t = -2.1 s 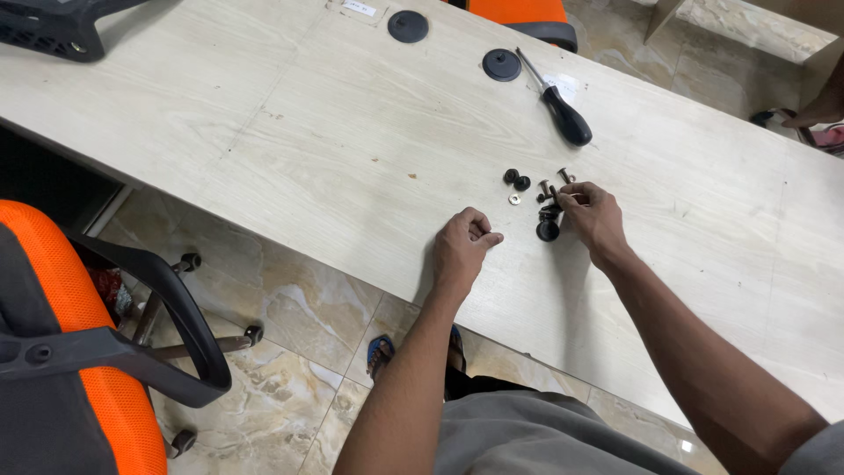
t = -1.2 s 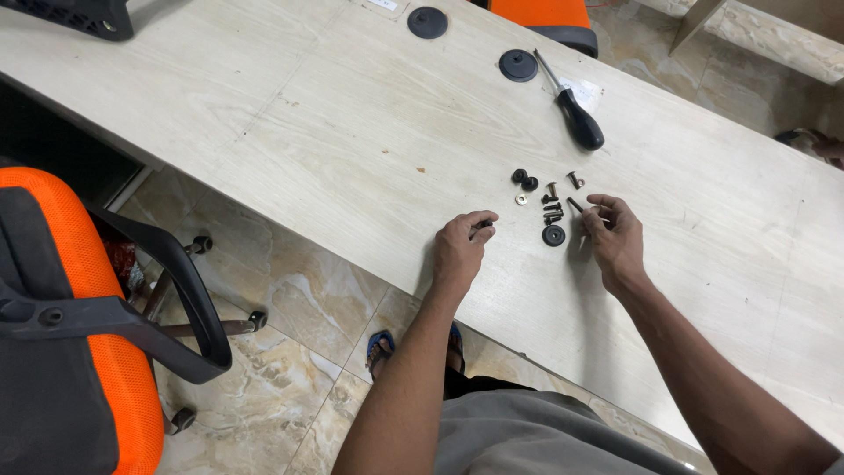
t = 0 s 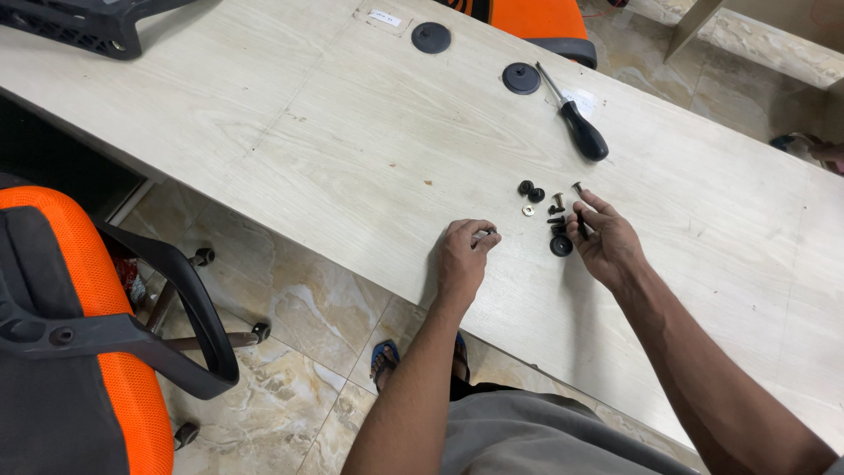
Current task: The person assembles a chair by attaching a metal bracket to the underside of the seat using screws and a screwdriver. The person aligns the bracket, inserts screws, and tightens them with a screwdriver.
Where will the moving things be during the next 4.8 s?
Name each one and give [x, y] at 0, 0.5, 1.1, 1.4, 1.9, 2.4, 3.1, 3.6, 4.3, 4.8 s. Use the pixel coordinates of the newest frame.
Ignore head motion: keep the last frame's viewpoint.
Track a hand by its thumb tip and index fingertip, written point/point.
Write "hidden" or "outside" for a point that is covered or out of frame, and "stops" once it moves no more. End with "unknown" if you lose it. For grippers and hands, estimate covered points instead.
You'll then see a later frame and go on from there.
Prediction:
long black bolt: [582, 227] hidden hidden hidden hidden hidden hidden hidden [592, 228] [438, 228]
round black plastic cap: [561, 245] [561, 245] [576, 231] [583, 225] [574, 205] [537, 174] [524, 185] [517, 192] stops
black screw: [485, 234] [480, 229] [479, 231] [478, 231] [476, 229] [478, 232] [481, 234] [481, 230] [496, 219] [472, 246]
left hand: [498, 236]/[491, 230] [490, 234]/[487, 230] [487, 234]/[483, 232] [487, 234]/[483, 230] [486, 235]/[483, 231] [489, 235]/[486, 234] [495, 239]/[485, 237] [487, 236]/[482, 229] [494, 227]/[489, 210] [430, 234]/[428, 229]
right hand: [586, 210]/[582, 194] [579, 215]/[583, 207] [560, 229]/[570, 234] [584, 210]/[579, 212] [551, 212]/[555, 209] [518, 174]/[522, 173] [535, 208]/[535, 180] [565, 195]/[567, 180] [605, 210]/[594, 214] [447, 217]/[443, 217]

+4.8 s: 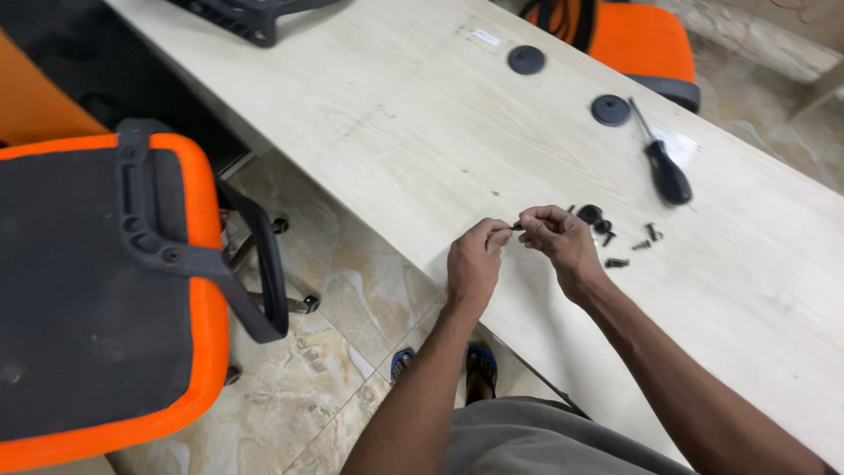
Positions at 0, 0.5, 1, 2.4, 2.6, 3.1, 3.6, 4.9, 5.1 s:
black plastic armrest with bracket: [204, 261] [204, 261] [223, 260] [254, 250] [253, 253] [255, 251] [251, 249] [238, 239] [238, 239]
long black bolt: [516, 227] [304, 232] [188, 260] hidden hidden hidden hidden hidden hidden
black screw: [547, 248] [514, 270] hidden hidden hidden hidden hidden hidden hidden
left hand: [507, 230]/[506, 225] [291, 248]/[289, 242] [153, 290]/[138, 283] [113, 246]/[101, 240] [116, 247]/[104, 241] stops
right hand: [526, 218]/[522, 219] [311, 229]/[307, 224] [197, 253]/[197, 250] [212, 257]/[227, 263] [200, 290]/[232, 275] [197, 291]/[236, 275] [186, 267]/[207, 268] [121, 262]/[142, 254] [120, 259]/[143, 251]

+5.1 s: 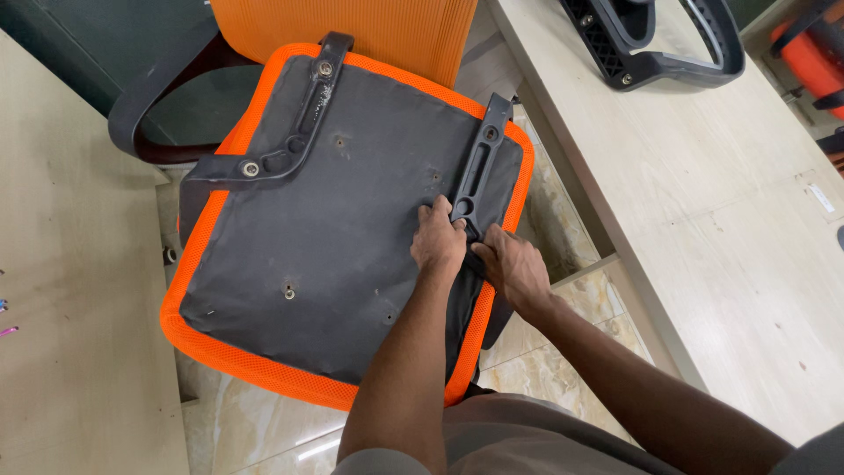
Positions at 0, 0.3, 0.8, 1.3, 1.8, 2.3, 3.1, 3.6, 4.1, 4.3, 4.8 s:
right hand: [476, 246]/[498, 249] [476, 246]/[500, 253] [475, 250]/[498, 250] [470, 262]/[492, 239] [471, 256]/[502, 255] [478, 258]/[502, 256] [477, 257]/[487, 255] [478, 260]/[485, 243] [476, 264]/[492, 234] [477, 254]/[488, 250] [476, 257]/[489, 255]

